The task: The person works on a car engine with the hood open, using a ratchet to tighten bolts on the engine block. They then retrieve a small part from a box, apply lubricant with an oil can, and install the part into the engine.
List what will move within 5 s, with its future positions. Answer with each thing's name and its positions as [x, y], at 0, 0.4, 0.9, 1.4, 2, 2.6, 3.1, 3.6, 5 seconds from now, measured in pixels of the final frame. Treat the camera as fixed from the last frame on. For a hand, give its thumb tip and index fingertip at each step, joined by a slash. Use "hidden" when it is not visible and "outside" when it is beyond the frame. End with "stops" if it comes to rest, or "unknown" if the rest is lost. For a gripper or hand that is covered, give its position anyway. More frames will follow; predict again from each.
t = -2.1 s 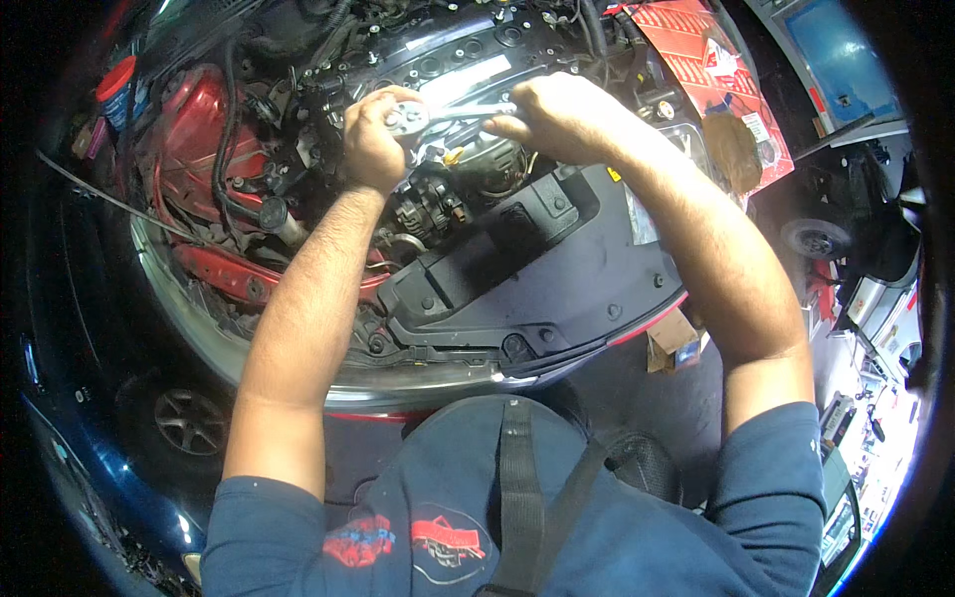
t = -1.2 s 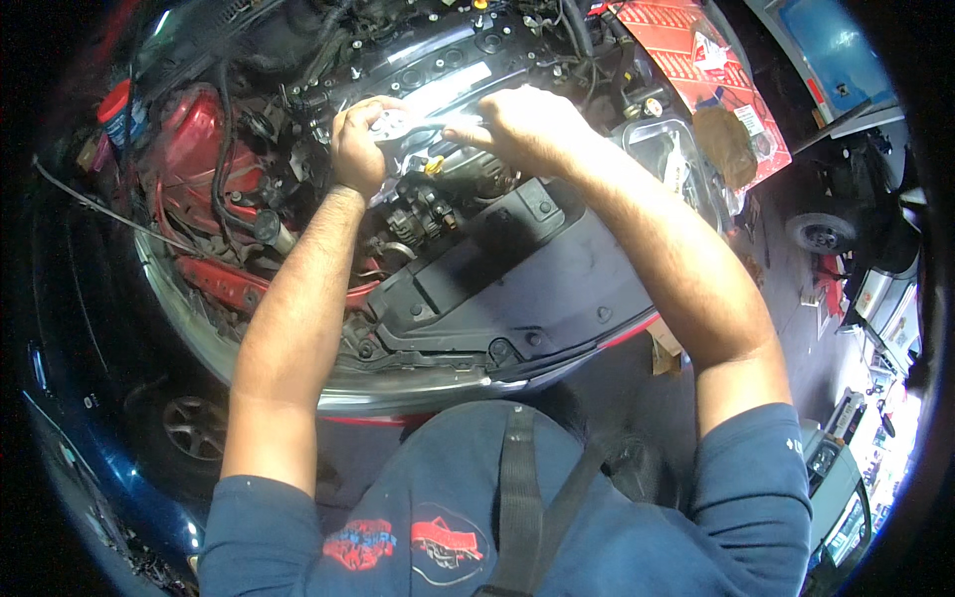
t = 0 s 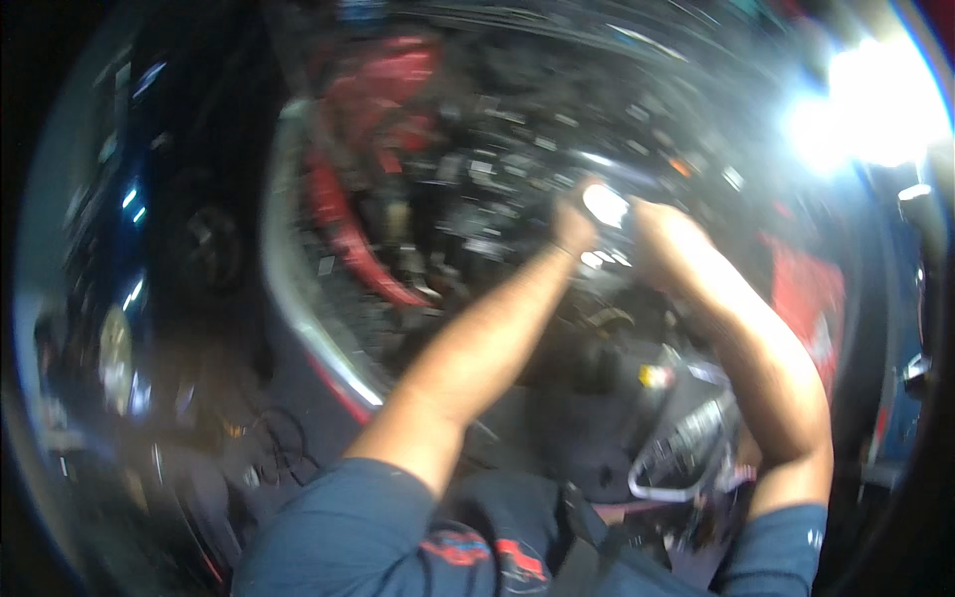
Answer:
chrome ratchet with socket extension: [621, 213] [636, 221] [603, 204] [651, 240] hidden hidden [517, 227] hidden [613, 241]
left hand: [605, 180]/[609, 193] [618, 193]/[628, 213] [605, 201]/[625, 196] [628, 201]/[637, 223] [597, 211]/[595, 214] [573, 208]/[578, 211] [560, 255]/[567, 249] [601, 221]/[601, 212] [590, 201]/[609, 214]
right hand: [634, 244]/[634, 235] [613, 275]/[620, 267] [580, 243]/[552, 190] [619, 254]/[622, 205] [518, 209]/[546, 154] [524, 160]/[553, 118] [576, 238]/[581, 182] [572, 172]/[593, 129] [630, 299]/[632, 294]

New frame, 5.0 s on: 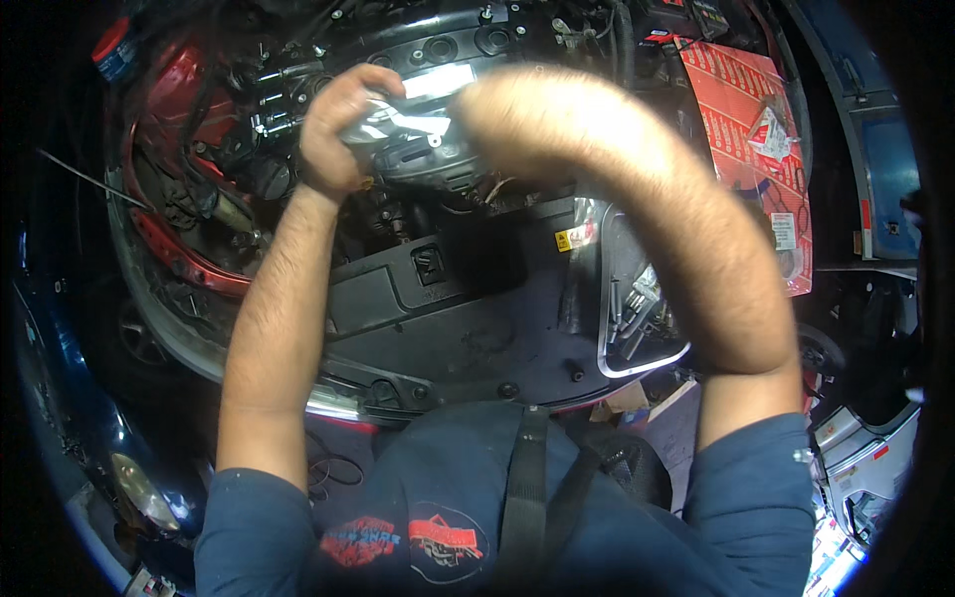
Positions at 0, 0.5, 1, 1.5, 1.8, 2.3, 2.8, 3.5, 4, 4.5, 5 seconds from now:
chrome ratchet with socket extension: [422, 107] [385, 188] [407, 160] [450, 102] [436, 113] [425, 125] [513, 79] [531, 46] [441, 64] [452, 51] hidden
left hand: [355, 80]/[402, 80] [330, 53]/[398, 67] [339, 49]/[377, 83] [352, 58]/[399, 69] [348, 63]/[390, 69] [347, 67]/[386, 79] [470, 20]/[497, 42] [446, 35]/[499, 47] [412, 66]/[444, 65] [434, 55]/[457, 62] [429, 65]/[445, 70]
right hand: [486, 164]/[492, 156] [361, 204]/[375, 202] [406, 185]/[423, 200] [467, 119]/[469, 113] [454, 124]/[470, 139] [442, 139]/[464, 170] [548, 92]/[552, 119] [547, 23]/[550, 3] outside [438, 7]/outside [353, 73]/[423, 1]

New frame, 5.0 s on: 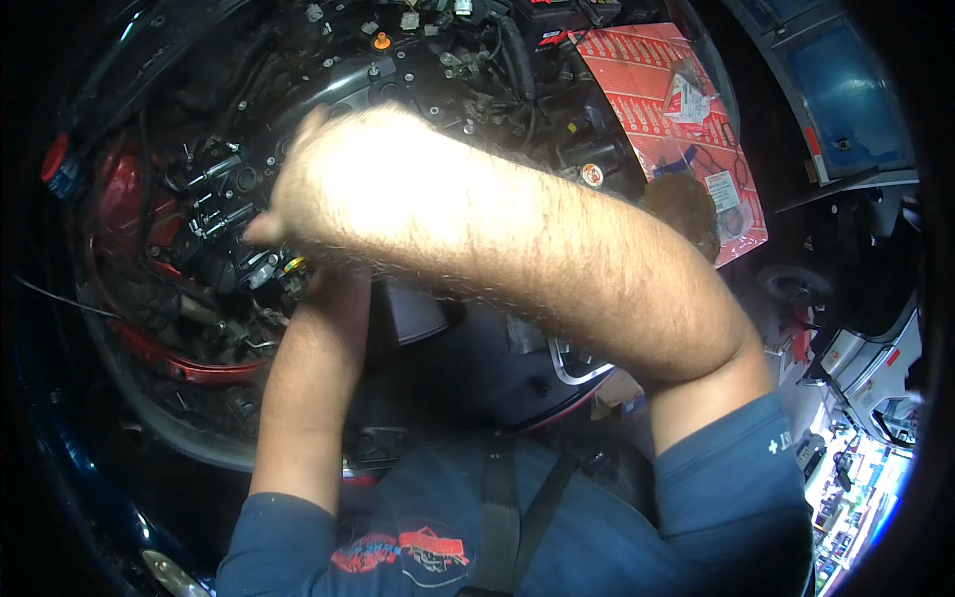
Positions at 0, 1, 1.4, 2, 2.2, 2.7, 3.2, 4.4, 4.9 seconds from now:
chrome ratchet with socket extension: hidden hidden [363, 98] [392, 115] [405, 191] [389, 181] [434, 143] [458, 120] [496, 136]
left hand: [328, 140]/[346, 138] [322, 130]/[344, 125] [314, 131]/[350, 126] [309, 114]/[336, 103] [351, 97]/[392, 106] [329, 97]/[370, 112] [392, 120]/[393, 114] [392, 70]/[419, 84] [443, 77]/[474, 93]
right hand: [259, 171]/[304, 84] [265, 162]/[310, 107] [374, 108]/[398, 83] [408, 123]/[436, 97] [395, 218]/[412, 239] [375, 217]/[394, 218] [438, 163]/[459, 155] [472, 144]/[490, 155] [502, 162]/[515, 158]

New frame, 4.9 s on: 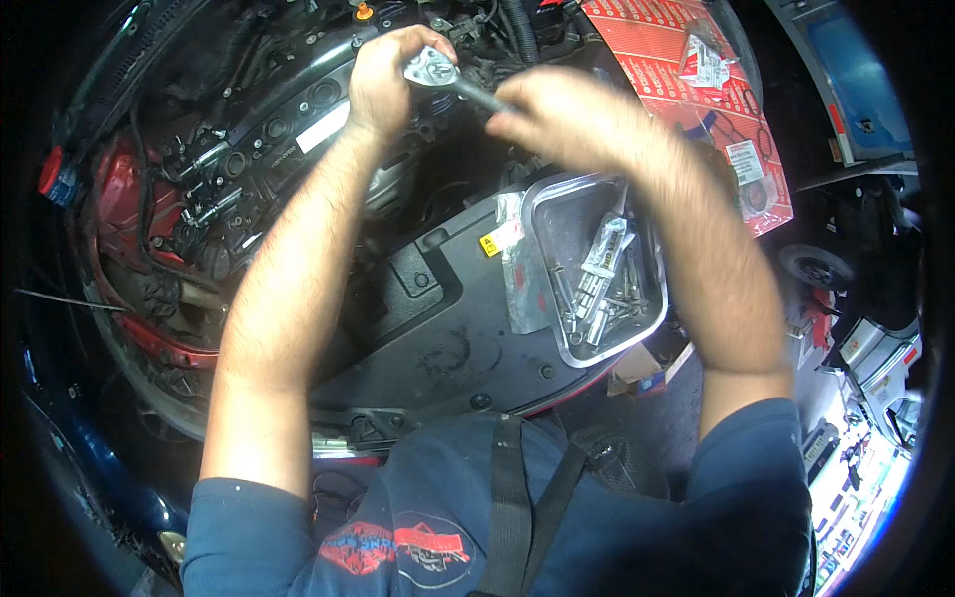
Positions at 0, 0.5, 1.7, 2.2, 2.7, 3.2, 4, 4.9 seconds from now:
chrome ratchet with socket extension: [485, 99] [413, 133] [486, 97] [433, 98] [460, 102] [480, 92] [535, 71] [558, 42]
left hand: [420, 40]/[458, 54] [425, 24]/[456, 60] [426, 24]/[441, 51] [356, 35]/[398, 48] [395, 55]/[429, 48] [408, 58]/[430, 68] [450, 11]/[485, 44] [492, 19]/[511, 45]
right hand: [493, 127]/[509, 122] [366, 164]/[371, 182] [496, 125]/[507, 117] [472, 140]/[483, 127] [501, 141]/[507, 143] [484, 111]/[519, 126] [532, 93]/[548, 105] [568, 59]/[577, 58]

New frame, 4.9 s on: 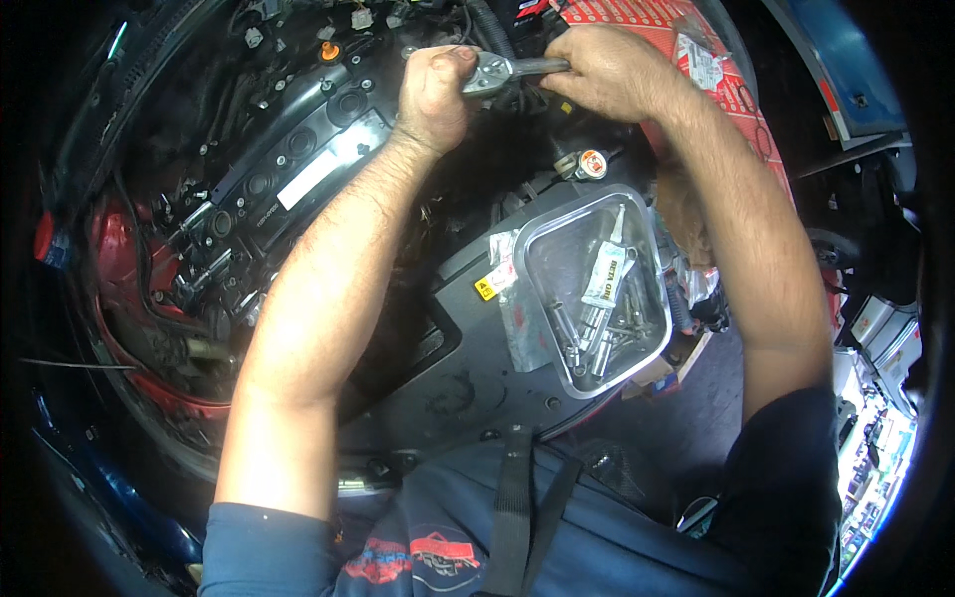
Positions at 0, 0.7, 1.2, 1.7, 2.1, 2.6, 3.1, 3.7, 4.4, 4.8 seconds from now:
chrome ratchet with socket extension: [537, 66] [516, 14] [456, 35] [486, 11] [478, 21] outside outside outside outside outside
left hand: [462, 51]/[486, 74] outside/[452, 11] outside outside outside outside outside outside outside/[268, 7] [225, 9]/[250, 15]
right hand: [550, 83]/[560, 79] [518, 36]/[546, 36] [467, 64]/[462, 36] [491, 24]/[534, 52] [482, 34]/[516, 62] outside outside outside outside outside

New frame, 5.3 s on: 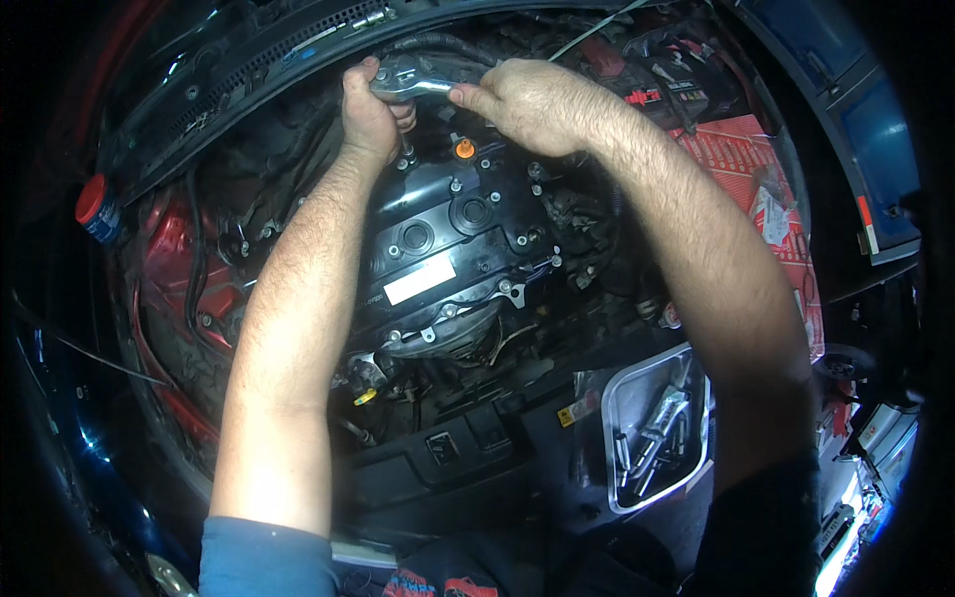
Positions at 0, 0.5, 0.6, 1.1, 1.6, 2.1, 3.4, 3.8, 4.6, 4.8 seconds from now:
chrome ratchet with socket extension: [443, 87] [416, 61] [372, 56] [384, 99] [398, 92] [390, 112] [275, 142] [333, 181] [318, 145] [293, 137]
left hand: [366, 59]/[391, 78] [342, 36]/[366, 69] [304, 36]/[328, 65] [319, 73]/[337, 102] [324, 72]/[347, 102] [326, 73]/[344, 104] [228, 120]/[262, 129] [294, 104]/[317, 139] [274, 103]/[292, 136] [244, 108]/[271, 132]
right hand: [449, 93]/[502, 118] [423, 74]/[472, 88] [385, 73]/[434, 79] [391, 113]/[425, 109] [411, 104]/[466, 103] [389, 124]/[459, 149] [271, 165]/[313, 149] [332, 221]/[362, 220] [308, 172]/[369, 171] [273, 166]/[335, 158]

